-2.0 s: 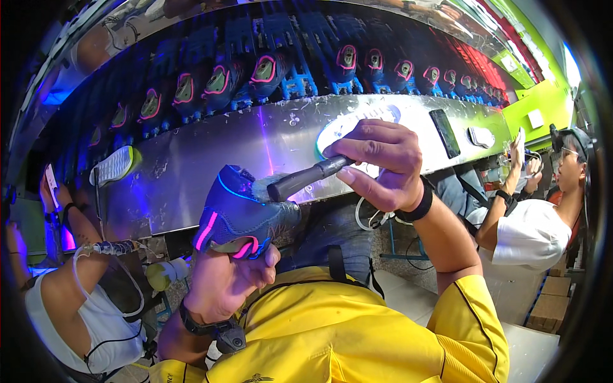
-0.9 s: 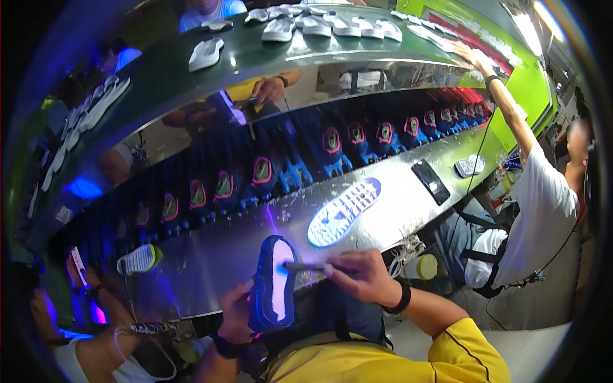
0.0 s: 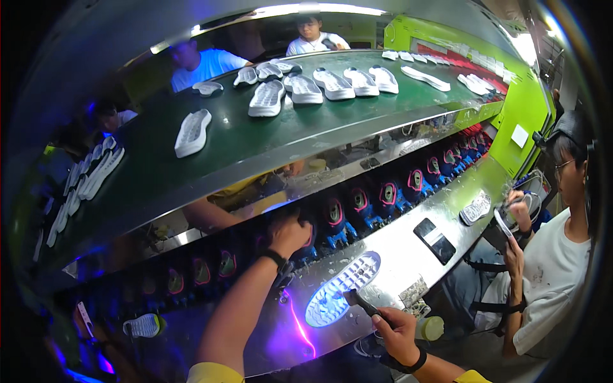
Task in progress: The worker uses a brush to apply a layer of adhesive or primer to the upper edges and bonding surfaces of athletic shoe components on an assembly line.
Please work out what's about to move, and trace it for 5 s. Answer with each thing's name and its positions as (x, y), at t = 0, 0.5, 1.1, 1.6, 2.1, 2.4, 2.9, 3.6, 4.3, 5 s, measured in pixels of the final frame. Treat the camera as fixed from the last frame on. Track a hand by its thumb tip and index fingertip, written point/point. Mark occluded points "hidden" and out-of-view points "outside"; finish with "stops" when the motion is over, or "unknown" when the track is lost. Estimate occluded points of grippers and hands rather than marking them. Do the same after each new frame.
dark-handled adhesive brush: (367, 306) (344, 319) (278, 350) (256, 362) (251, 378) outside outside (229, 365) (233, 363) (224, 368)
navy shoe upper with pink trim: (303, 239) (264, 261) stops
navy shoe upper with pink trim: (238, 267) (227, 272) (193, 352) outside outside outside outside (207, 360) (192, 350) outside
left hand: (306, 223)/(297, 211) (234, 263)/(224, 247) (217, 364)/(189, 343) outside outside outside outside/(201, 371) (221, 373)/(180, 341) (205, 368)/(172, 335) outside/(192, 361)
right hand: (375, 317)/(372, 314) (351, 331)/(351, 322) (293, 359)/(298, 354) (270, 369)/(275, 374) (261, 381)/outside outside outside (244, 372)/(239, 363) (244, 371)/(247, 366) (239, 376)/(239, 369)

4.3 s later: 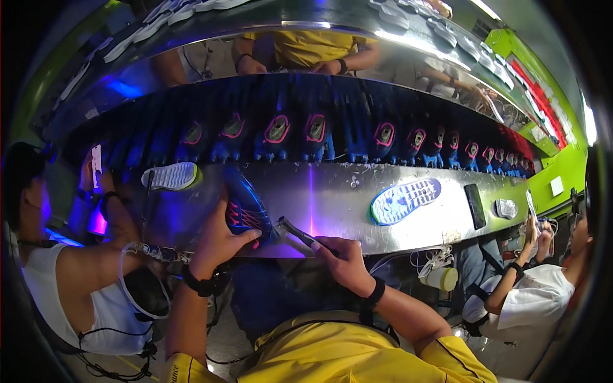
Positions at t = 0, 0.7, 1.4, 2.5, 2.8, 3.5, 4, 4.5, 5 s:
dark-handled adhesive brush: (300, 235) (309, 235) (312, 262) (306, 232) (306, 234) (318, 232) (389, 217) (390, 219) (354, 225)
navy shoe upper with pink trim: (246, 208) (267, 257) (252, 241) (256, 249) (254, 250) (282, 242) (353, 127) (319, 127) (319, 127)
navy shoe upper with pink trim: (315, 131) (315, 131) (315, 131) (315, 131) (315, 131) (315, 131) (315, 131) (291, 104) (255, 149)
left hand: (258, 235)/(228, 184) (272, 270)/(259, 220) (244, 232)/(246, 211) (247, 248)/(267, 258) (243, 247)/(267, 262) (259, 232)/(282, 229) (359, 130)/(351, 108) (306, 118)/(308, 100) (242, 149)/(248, 143)
right hand: (314, 246)/(312, 241) (329, 247)/(329, 239) (340, 272)/(337, 262) (337, 237)/(337, 218) (333, 241)/(331, 224) (337, 245)/(338, 240) (398, 231)/(390, 233) (396, 232)/(391, 230) (363, 239)/(360, 236)

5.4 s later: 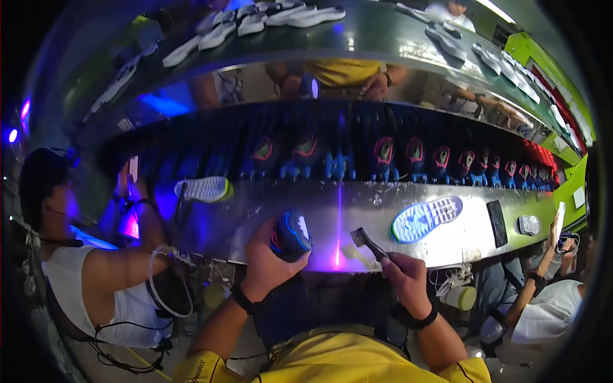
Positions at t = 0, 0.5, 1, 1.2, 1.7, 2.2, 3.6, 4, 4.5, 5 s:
dark-handled adhesive brush: (372, 246) (326, 253) (315, 278) (318, 283) (340, 288) (318, 248) (312, 254) (306, 248) (310, 266) (308, 240)
navy shoe upper with pink trim: (291, 237) (288, 279) (281, 281) (283, 279) (296, 266) (279, 238) (270, 255) (268, 254) (254, 239) (259, 243)
left hand: (306, 250)/(285, 216) (298, 290)/(285, 264) (290, 291)/(278, 264) (291, 290)/(280, 260) (300, 273)/(289, 238) (281, 256)/(274, 212) (268, 269)/(263, 221) (264, 263)/(263, 222) (248, 234)/(248, 207) (241, 227)/(258, 231)
right hand: (383, 260)/(381, 264) (339, 261)/(338, 265) (331, 286)/(327, 297) (335, 294)/(330, 296) (352, 302)/(352, 291) (336, 260)/(335, 246) (326, 264)/(327, 258) (328, 263)/(328, 255) (337, 276)/(335, 268) (345, 253)/(343, 234)

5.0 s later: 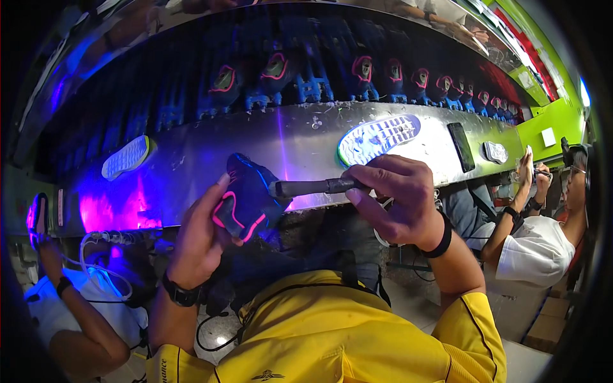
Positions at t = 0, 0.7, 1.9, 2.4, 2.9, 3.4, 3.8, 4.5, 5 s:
dark-handled adhesive brush: (311, 187) (301, 172) (375, 151) (379, 158) (393, 159) (365, 165) (327, 171) (264, 183) (250, 205)
navy shoe upper with pink trim: (249, 198) (246, 200) (315, 111) (339, 69) (346, 67) stops
navy shoe upper with pink trim: (222, 82) (222, 82) (222, 82) (222, 82) (245, 85) (260, 208) (231, 215) (209, 221) (208, 227)
left hand: (224, 183)/(242, 182) (224, 195)/(263, 209) (312, 103)/(309, 87) (335, 64)/(332, 49) (245, 86)/(240, 69) (253, 229)/(252, 195) (209, 210)/(223, 185) (234, 228)/(211, 205) (230, 233)/(208, 215)
right hand: (355, 195)/(352, 175) (338, 181)/(331, 159) (387, 171)/(383, 168) (388, 175)/(386, 172) (398, 177)/(392, 173) (376, 184)/(367, 181) (339, 190)/(335, 185) (279, 194)/(279, 203) (265, 214)/(270, 227)

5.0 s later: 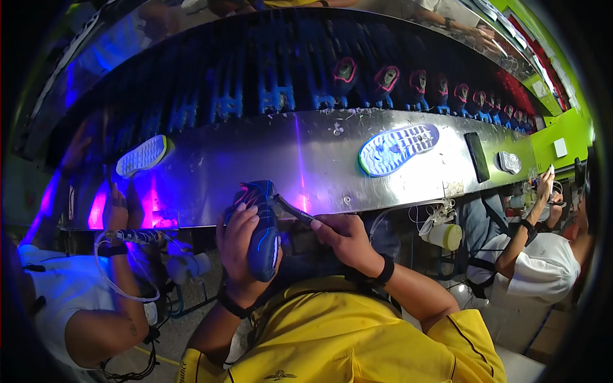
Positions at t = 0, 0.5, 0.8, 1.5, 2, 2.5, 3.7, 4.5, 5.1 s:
dark-handled adhesive brush: (296, 211) (300, 232) (312, 236) (309, 192) (274, 177) (277, 186) (276, 216) (275, 201) (260, 180)
navy shoe upper with pink trim: (261, 230) (258, 228) (263, 217) (265, 184) (235, 159) (221, 156) (221, 206) (219, 196) (219, 202)
left hand: (273, 240)/(257, 217) (269, 236)/(255, 209) (274, 227)/(256, 191) (269, 198)/(253, 157) (248, 188)/(231, 153) (234, 186)/(210, 140) (222, 217)/(213, 168) (201, 178)/(214, 171) (201, 199)/(229, 206)
right hand: (313, 220)/(315, 234) (321, 244)/(316, 242) (330, 250)/(325, 241) (336, 206)/(333, 191) (290, 191)/(288, 180) (284, 198)/(288, 190) (301, 228)/(300, 218) (312, 214)/(311, 195) (299, 188)/(295, 165)

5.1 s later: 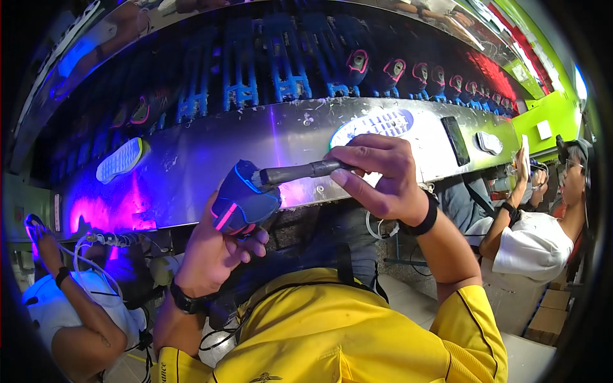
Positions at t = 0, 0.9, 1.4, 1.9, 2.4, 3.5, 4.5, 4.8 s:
dark-handled adhesive brush: (299, 172) (304, 187) (290, 182) (304, 186) (273, 200) (362, 130) (293, 208) (282, 221)
navy shoe upper with pink trim: (244, 199) (244, 210) (243, 208) (239, 207) (246, 204) (222, 160) (225, 194) (219, 204)
left hand: (225, 197)/(253, 202) (232, 210)/(262, 222) (234, 209)/(262, 218) (226, 210)/(256, 218) (211, 201)/(239, 197) (224, 179)/(249, 169) (224, 199)/(222, 178) (218, 207)/(220, 192)
right hand: (340, 178)/(333, 156) (327, 190)/(321, 179) (321, 188)/(315, 172) (326, 192)/(322, 182) (304, 208)/(304, 202) (359, 149)/(358, 145) (319, 222)/(313, 212) (309, 237)/(306, 220)

